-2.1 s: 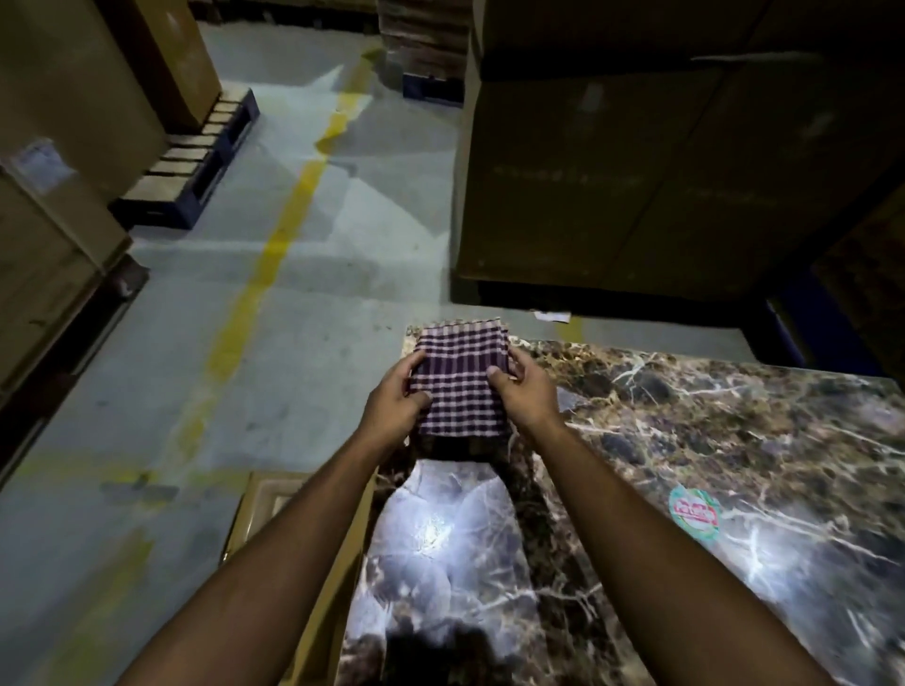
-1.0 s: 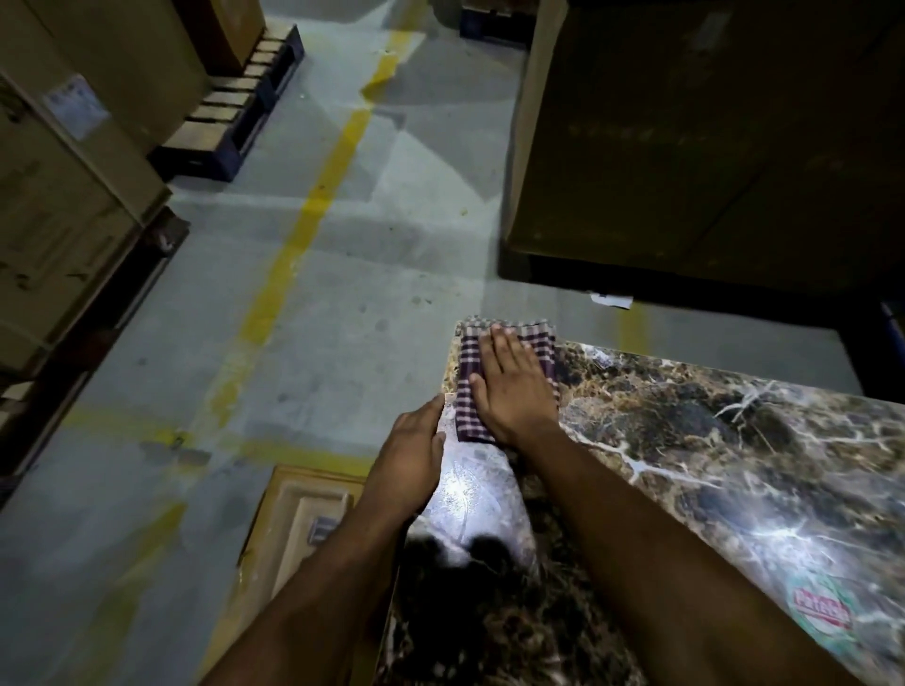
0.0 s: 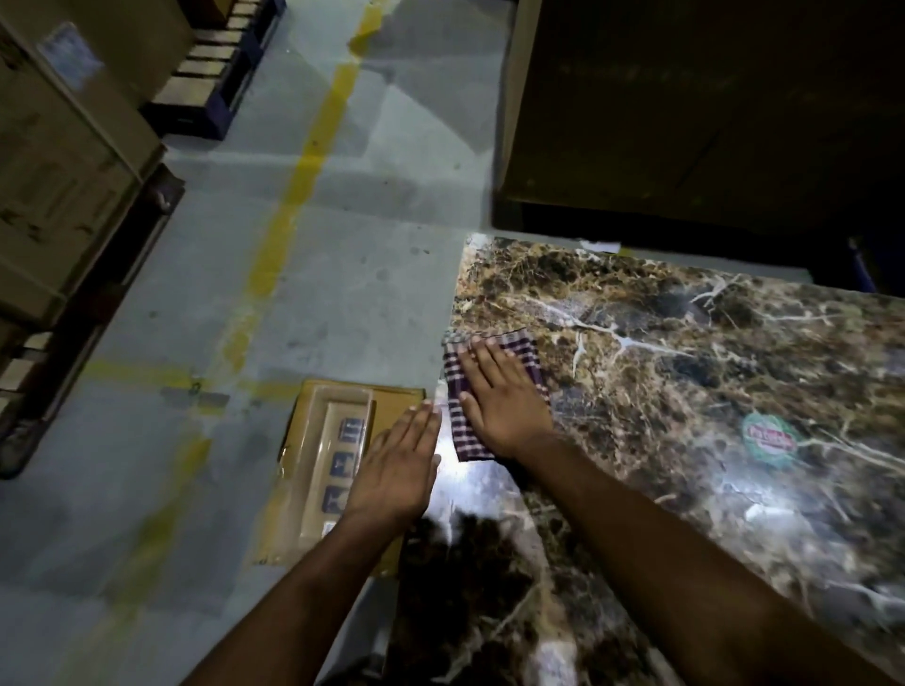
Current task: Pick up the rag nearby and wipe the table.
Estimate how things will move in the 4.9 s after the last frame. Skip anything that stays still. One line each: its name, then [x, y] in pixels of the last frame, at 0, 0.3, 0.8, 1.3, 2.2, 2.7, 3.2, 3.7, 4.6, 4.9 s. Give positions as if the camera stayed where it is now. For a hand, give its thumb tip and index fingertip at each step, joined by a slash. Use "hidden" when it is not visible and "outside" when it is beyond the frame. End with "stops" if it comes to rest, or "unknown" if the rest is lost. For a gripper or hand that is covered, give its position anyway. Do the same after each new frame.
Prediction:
purple and white checkered rag: [496, 395] [477, 430] [505, 527] [482, 563] [537, 647] [538, 505] [563, 361] [572, 302] [594, 390] [600, 470]
left hand: [436, 451]/[435, 408] [426, 491]/[423, 446] [402, 568]/[403, 514] [361, 657]/[389, 586] [443, 684]/[440, 611] [473, 528]/[466, 473] [507, 398]/[493, 356] [508, 375]/[494, 339] [508, 439]/[500, 389] [502, 479]/[495, 426]
right hand: [466, 393]/[468, 350] [442, 428]/[448, 380] [469, 524]/[476, 466] [443, 558]/[456, 496] [499, 632]/[507, 566] [507, 493]/[516, 444] [537, 349]/[543, 316] [544, 294]/[551, 259] [566, 378]/[578, 339] [569, 456]/[581, 412]

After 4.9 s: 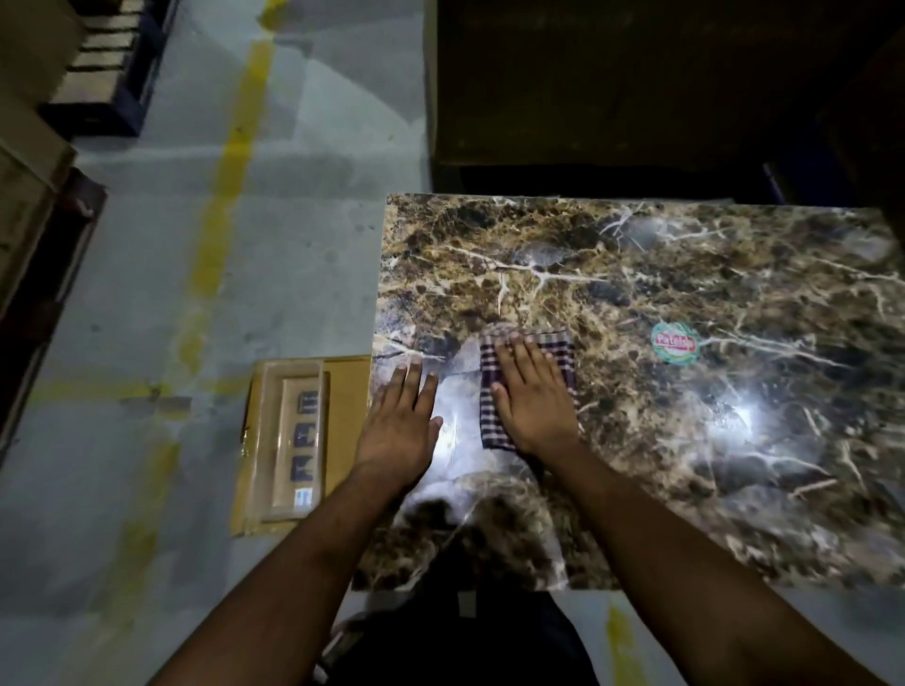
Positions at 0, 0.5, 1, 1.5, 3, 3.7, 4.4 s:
purple and white checkered rag: [527, 390] [537, 465] [528, 557] [565, 472] [573, 243] [610, 337] [659, 469]
left hand: [440, 412]/[429, 367] [441, 492]/[426, 441] [448, 563]/[434, 503] [460, 461]/[449, 414] [526, 275]/[516, 245] [535, 371]/[523, 334] [549, 485]/[536, 437]
right hand: [499, 382]/[506, 343] [503, 452]/[519, 407] [491, 554]/[493, 497] [531, 461]/[541, 414] [545, 236]/[550, 205] [585, 330]/[592, 297] [626, 460]/[633, 413]

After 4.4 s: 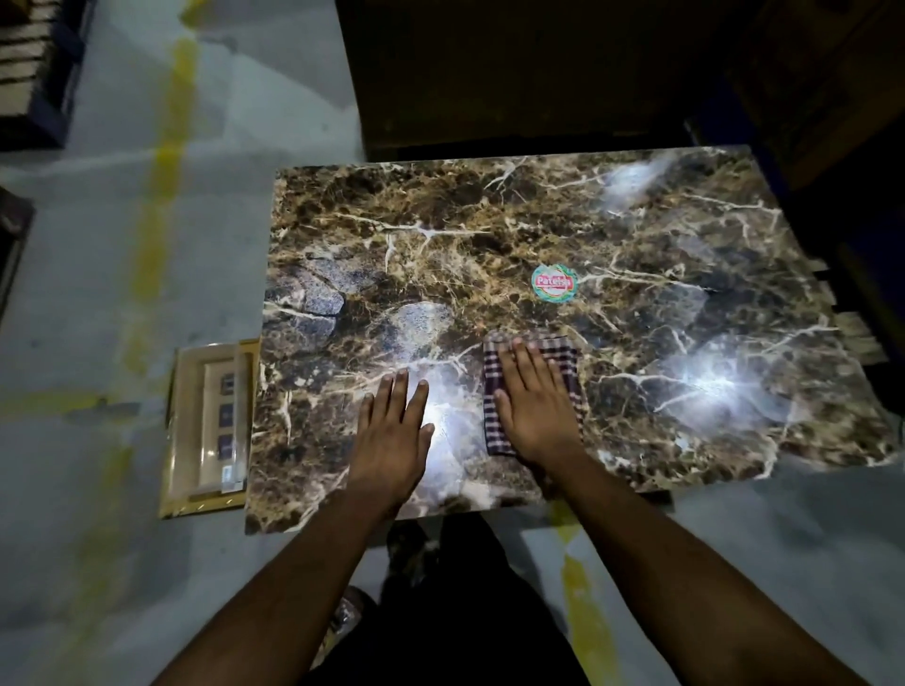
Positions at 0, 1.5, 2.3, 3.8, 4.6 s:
purple and white checkered rag: [533, 396] [559, 241] [533, 232] [644, 401] [623, 216]
left hand: [429, 420]/[418, 379] [507, 256]/[494, 233] [499, 256]/[483, 226] [552, 419]/[538, 384] [571, 238]/[557, 214]
right hand: [502, 390]/[510, 348] [534, 234]/[538, 208] [507, 231]/[503, 201] [612, 393]/[615, 353] [599, 207]/[598, 182]

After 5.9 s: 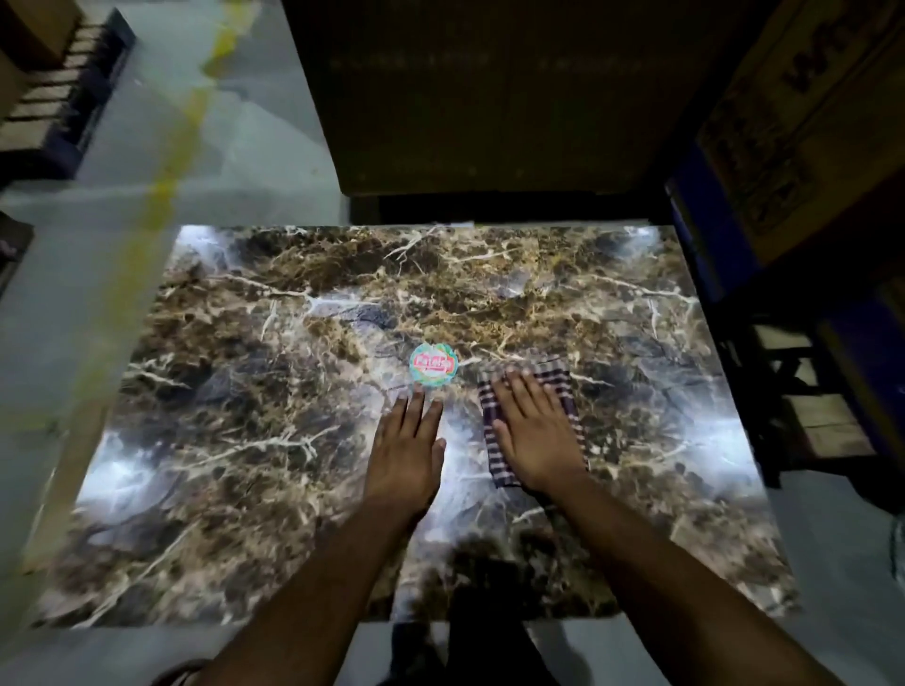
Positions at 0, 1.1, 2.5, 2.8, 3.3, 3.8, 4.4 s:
purple and white checkered rag: [532, 421] [578, 469] [569, 321] [587, 366] [591, 488] [626, 569] [648, 425]
left hand: [440, 438]/[433, 405] [484, 476]/[479, 432] [519, 342]/[504, 312] [524, 409]/[508, 374] [519, 512]/[508, 465] [518, 563]/[505, 510] [567, 441]/[554, 396]
right hand: [500, 421]/[504, 380] [544, 460]/[552, 417] [541, 319]/[537, 289] [558, 359]/[562, 325] [555, 484]/[554, 437] [588, 562]/[588, 508] [617, 416]/[620, 377]

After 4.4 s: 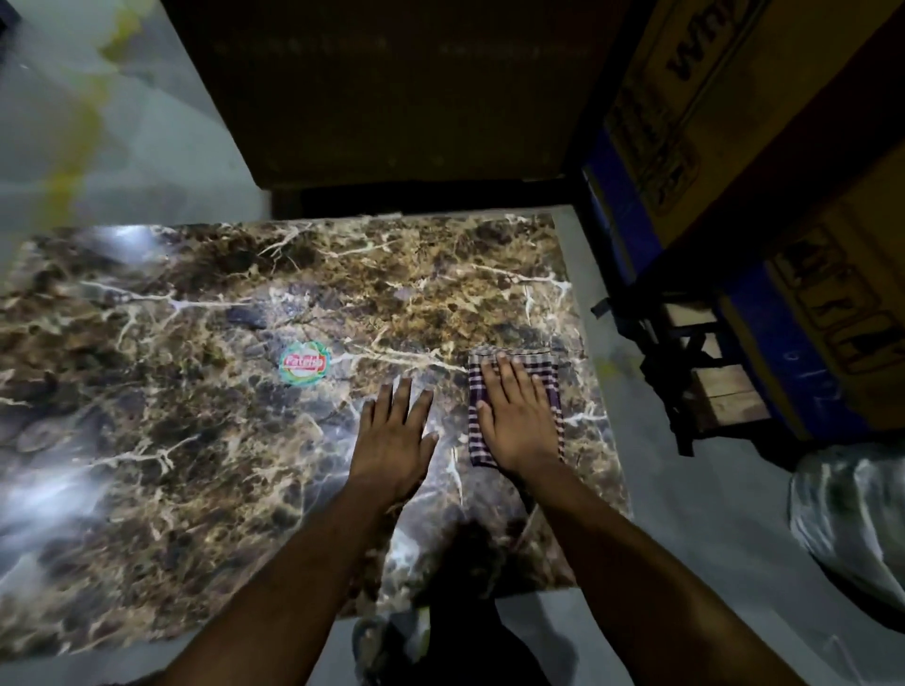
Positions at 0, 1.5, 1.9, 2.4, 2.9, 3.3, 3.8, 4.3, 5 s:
purple and white checkered rag: [515, 409] [511, 320] [529, 396] [539, 465] [571, 491] [553, 399] [534, 281] [542, 258] [529, 339]
left hand: [435, 431]/[426, 388] [446, 358]/[433, 323] [453, 421]/[439, 379] [457, 507]/[442, 459] [474, 528]/[459, 481] [486, 418]/[472, 379] [484, 310]/[472, 282] [475, 300]/[465, 271] [483, 351]/[475, 318]
right hand: [485, 403]/[491, 364] [481, 318]/[481, 285] [497, 395]/[496, 356] [507, 461]/[509, 417] [535, 482]/[538, 435] [521, 393]/[524, 355] [507, 275]/[509, 247] [515, 254]/[516, 226] [499, 338]/[496, 303]

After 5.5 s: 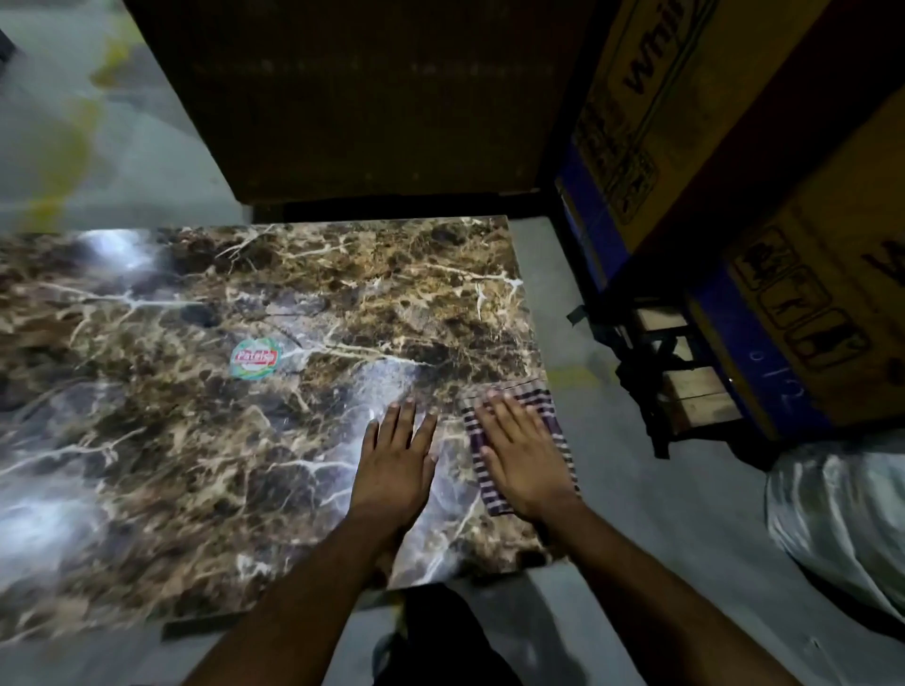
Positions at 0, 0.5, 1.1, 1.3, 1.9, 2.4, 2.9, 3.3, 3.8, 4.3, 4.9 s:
purple and white checkered rag: [520, 446] [550, 508] [550, 492] [537, 434] [500, 272] [469, 239] [301, 250] [119, 257] outside outside outside
left hand: [431, 453]/[427, 415] [428, 526]/[427, 483] [428, 541]/[430, 502] [431, 490]/[433, 455] [426, 324]/[409, 292] [406, 311]/[398, 287] [225, 328]/[220, 307] [65, 368]/[71, 345] outside outside outside
right hand: [487, 446]/[485, 404] [513, 507]/[514, 459] [517, 483]/[523, 437] [507, 427]/[513, 386] [476, 262]/[481, 238] [441, 234]/[446, 211] [266, 250]/[272, 222] [78, 258]/[87, 229] outside outside outside

